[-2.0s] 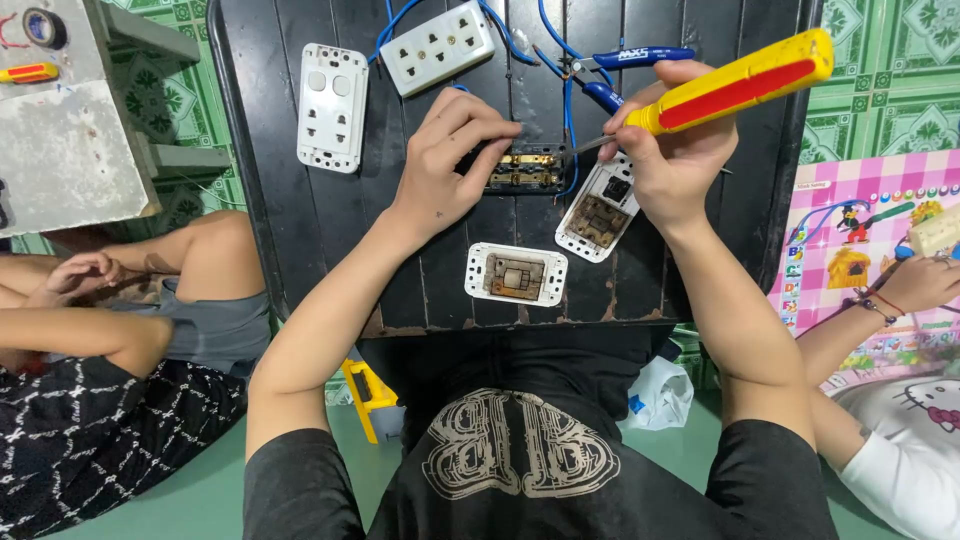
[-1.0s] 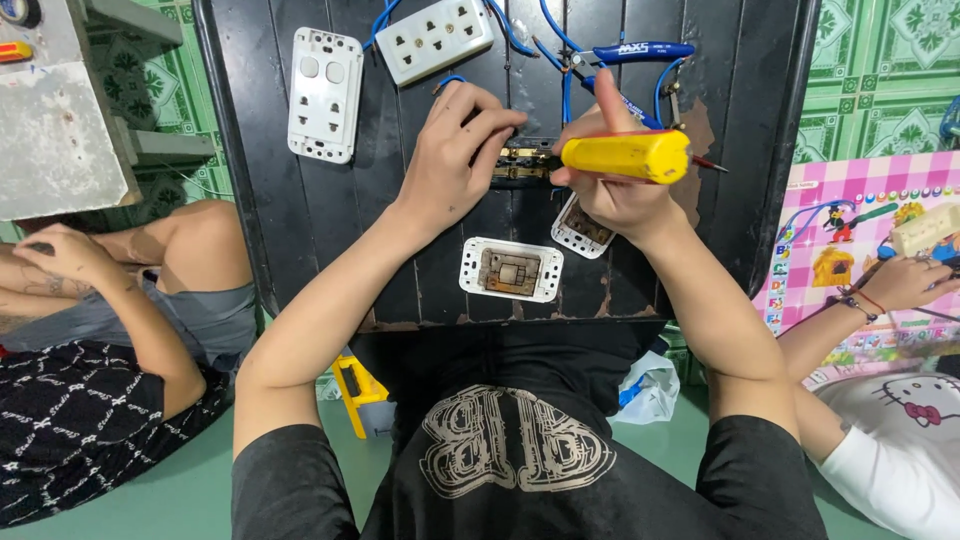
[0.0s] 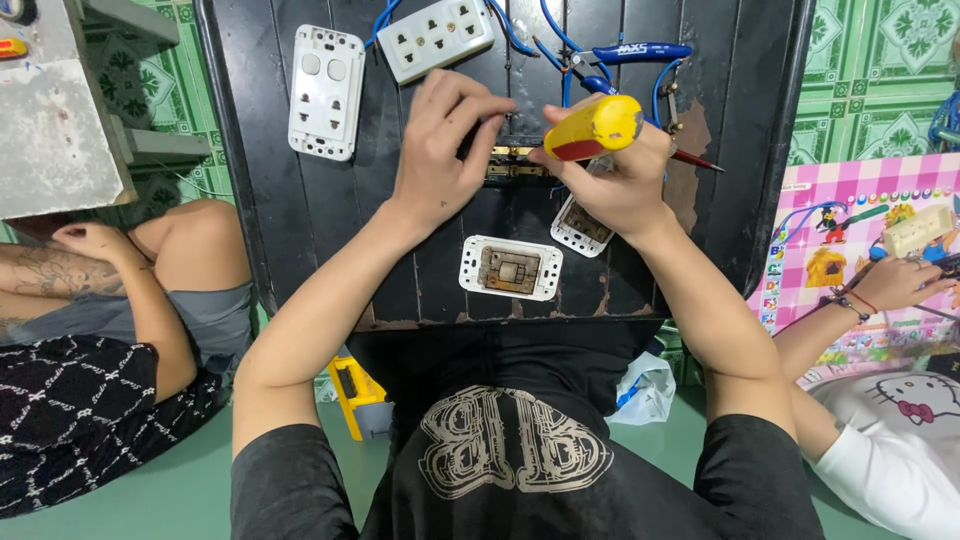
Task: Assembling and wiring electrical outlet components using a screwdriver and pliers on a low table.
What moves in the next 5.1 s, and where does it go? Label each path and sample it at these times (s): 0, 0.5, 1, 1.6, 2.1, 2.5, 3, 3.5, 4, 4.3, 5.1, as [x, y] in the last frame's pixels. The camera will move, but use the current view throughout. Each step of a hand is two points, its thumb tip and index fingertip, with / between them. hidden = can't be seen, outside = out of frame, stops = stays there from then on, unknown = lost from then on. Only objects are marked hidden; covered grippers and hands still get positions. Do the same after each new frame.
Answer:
yellow and red screwdriver: [586, 131] [587, 117] [594, 120] [592, 129] [666, 125] [810, 55] [790, 55] [757, 54] [633, 110] [624, 119] [600, 82]
left hand: [498, 111]/[510, 105] [492, 108]/[497, 103] [484, 105]/[490, 105] [466, 84]/[469, 86] [470, 91]/[475, 90] [473, 97]/[478, 95] [464, 93]/[481, 77] [478, 95]/[482, 87] [459, 101]/[482, 97] [478, 106]/[492, 104] [536, 187]/[538, 112]
right hand: [528, 156]/[552, 113] [535, 144]/[547, 131] [542, 145]/[554, 137] [541, 151]/[564, 149] [571, 137]/[596, 101] [719, 70]/[779, 26] [702, 76]/[746, 29] [655, 80]/[688, 42] [559, 139]/[573, 101] [549, 141]/[570, 102] [544, 131]/[540, 124]

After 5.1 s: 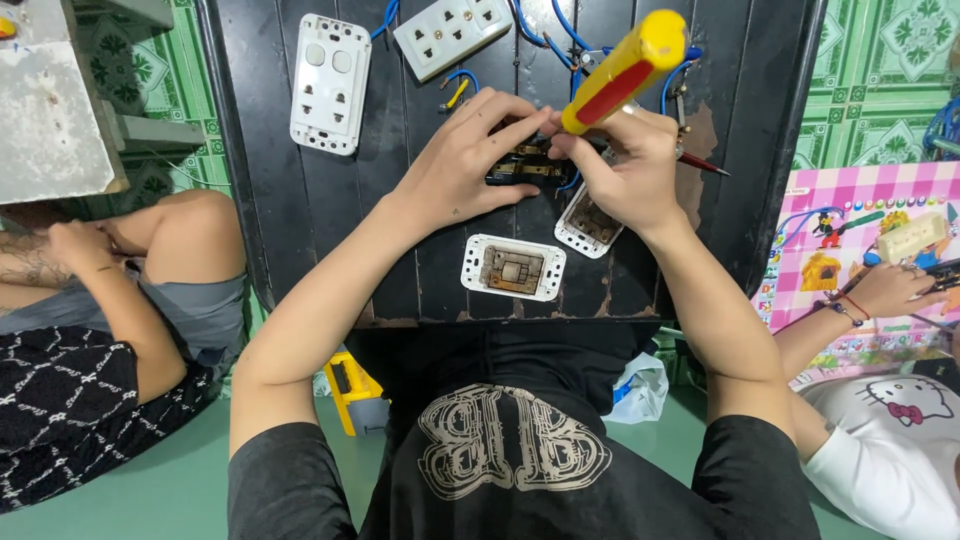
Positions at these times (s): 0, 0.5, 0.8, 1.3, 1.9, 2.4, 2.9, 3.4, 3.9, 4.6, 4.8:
yellow and red screwdriver: [615, 83] [593, 141] [602, 123] [624, 122] [629, 118] [603, 106] [626, 141] [612, 138] [629, 130] [607, 139] [624, 116]
right hand: [556, 130]/[552, 123] [542, 156]/[564, 141] [550, 142]/[544, 148] [553, 146]/[560, 132] [556, 142]/[566, 108] [547, 140]/[547, 132] [546, 152]/[556, 138] [545, 154]/[547, 131] [551, 149]/[556, 138] [541, 158]/[561, 137] [548, 150]/[552, 128]

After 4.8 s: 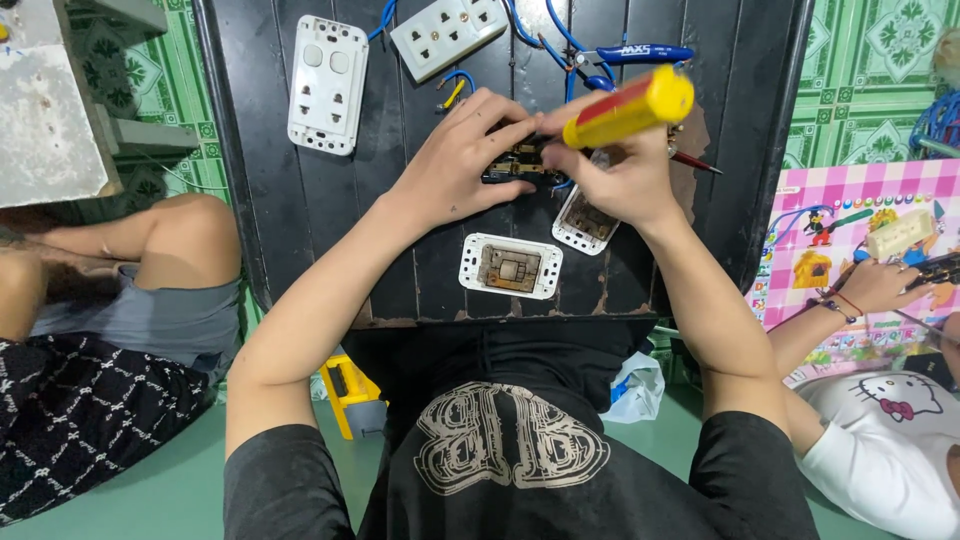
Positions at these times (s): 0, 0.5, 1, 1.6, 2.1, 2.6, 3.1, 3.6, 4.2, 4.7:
yellow and red screwdriver: [618, 114] [629, 117] [609, 94] [613, 120] [617, 145] [600, 121] [613, 137] [608, 105] [598, 158] [600, 123]
right hand: [543, 149]/[547, 127] [540, 148]/[557, 135] [555, 131]/[547, 125] [542, 145]/[552, 125] [543, 152]/[550, 123] [548, 146]/[550, 136] [543, 153]/[556, 138] [544, 141]/[553, 129] [535, 165]/[560, 144] [542, 149]/[551, 129]

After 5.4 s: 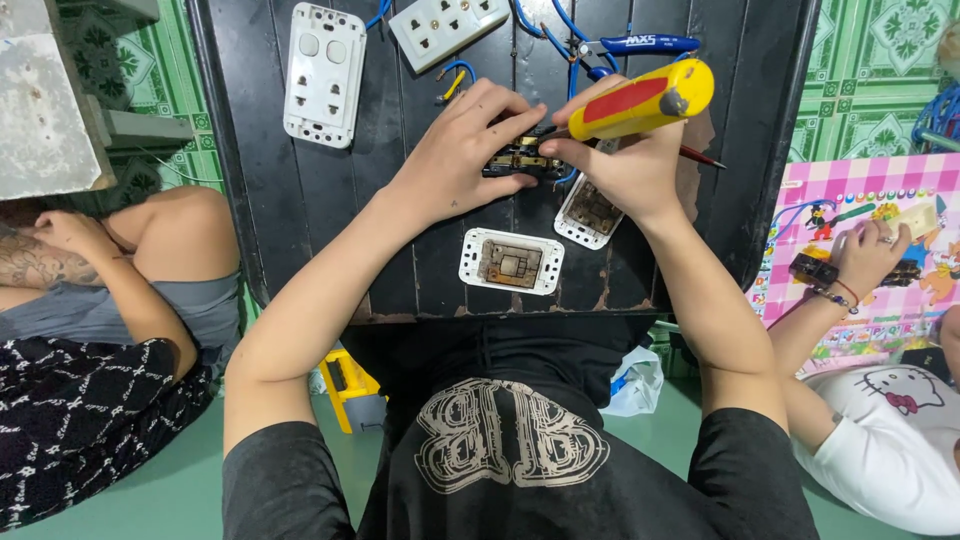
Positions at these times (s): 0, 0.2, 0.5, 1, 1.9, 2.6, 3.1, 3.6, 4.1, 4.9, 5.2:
yellow and red screwdriver: [627, 105] [614, 105] [599, 108] [613, 108] [608, 127] [608, 124] [672, 84] [715, 107] [703, 113] [688, 120] [685, 116]
left hand: [539, 178]/[547, 109] [539, 178]/[546, 109] [525, 125]/[540, 95] [526, 125]/[539, 95] [518, 111]/[533, 87] [508, 92]/[515, 90] [512, 93]/[517, 89] [541, 154]/[543, 155] [536, 149]/[545, 137] stops
right hand: [542, 143]/[565, 117] [551, 133]/[556, 124] [547, 146]/[573, 146] [545, 140]/[571, 115] [539, 145]/[552, 129] [545, 147]/[565, 120] [564, 120]/[583, 118] [580, 129]/[609, 123] [572, 140]/[600, 140] [568, 139]/[593, 138] [566, 141]/[591, 139]

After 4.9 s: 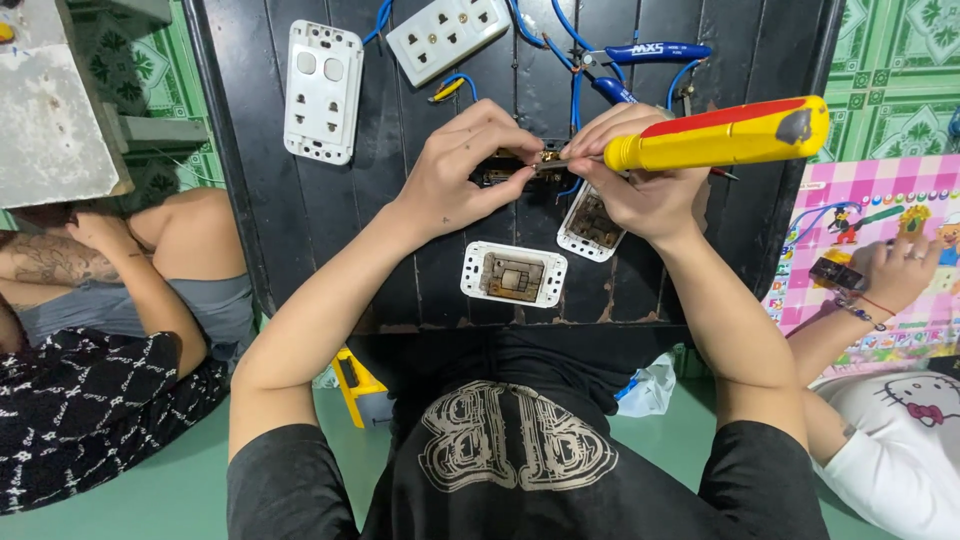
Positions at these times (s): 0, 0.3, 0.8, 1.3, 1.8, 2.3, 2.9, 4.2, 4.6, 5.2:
yellow and red screwdriver: [690, 138] [688, 134] [677, 147] [606, 186] [606, 167] [610, 152] [596, 160] [595, 164] [600, 161] [588, 186]
left hand: [531, 165]/[542, 152] [535, 165]/[545, 152] [536, 170]/[550, 151] [530, 174]/[551, 153] [528, 168]/[555, 141] [527, 183]/[554, 144] [527, 182]/[553, 149] [525, 175]/[553, 152] [526, 166]/[555, 139] [530, 198]/[555, 142]
right hand: [566, 156]/[591, 154] [563, 158]/[589, 156] [553, 162]/[585, 160] [543, 199]/[561, 174] [542, 175]/[557, 158] [545, 172]/[567, 155] [545, 176]/[568, 154] [539, 175]/[561, 156] [532, 177]/[545, 162] [534, 202]/[544, 178]

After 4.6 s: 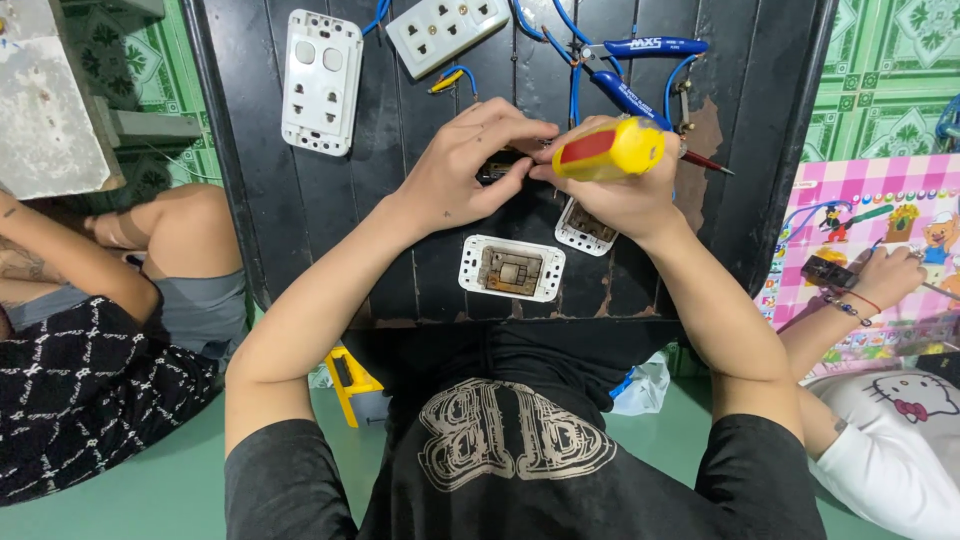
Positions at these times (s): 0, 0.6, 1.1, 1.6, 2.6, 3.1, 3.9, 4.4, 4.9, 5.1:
yellow and red screwdriver: [600, 153] [589, 176] [581, 188] [601, 138] [603, 150] [769, 116] [678, 134] [686, 138] [740, 149] [658, 155]
black socket module with brass contacts: [514, 165] [516, 168] [513, 161] [513, 154] [516, 153] [512, 150] [517, 144] stops
left hand: [526, 158]/[556, 130] [530, 191]/[556, 134] [528, 168]/[547, 125] [521, 166]/[542, 119] [519, 165]/[540, 128] [531, 154]/[530, 123] [532, 157]/[525, 116] [533, 162]/[518, 114] [436, 75]/[469, 66] [522, 127]/[518, 59]
right hand: [532, 169]/[546, 154] [534, 193]/[545, 169] [536, 196]/[538, 171] [540, 155]/[537, 144] [545, 163]/[546, 147] [649, 88]/[657, 92] [573, 126]/[601, 109] [588, 122]/[615, 105] [666, 89]/[697, 75] [579, 101]/[605, 92]

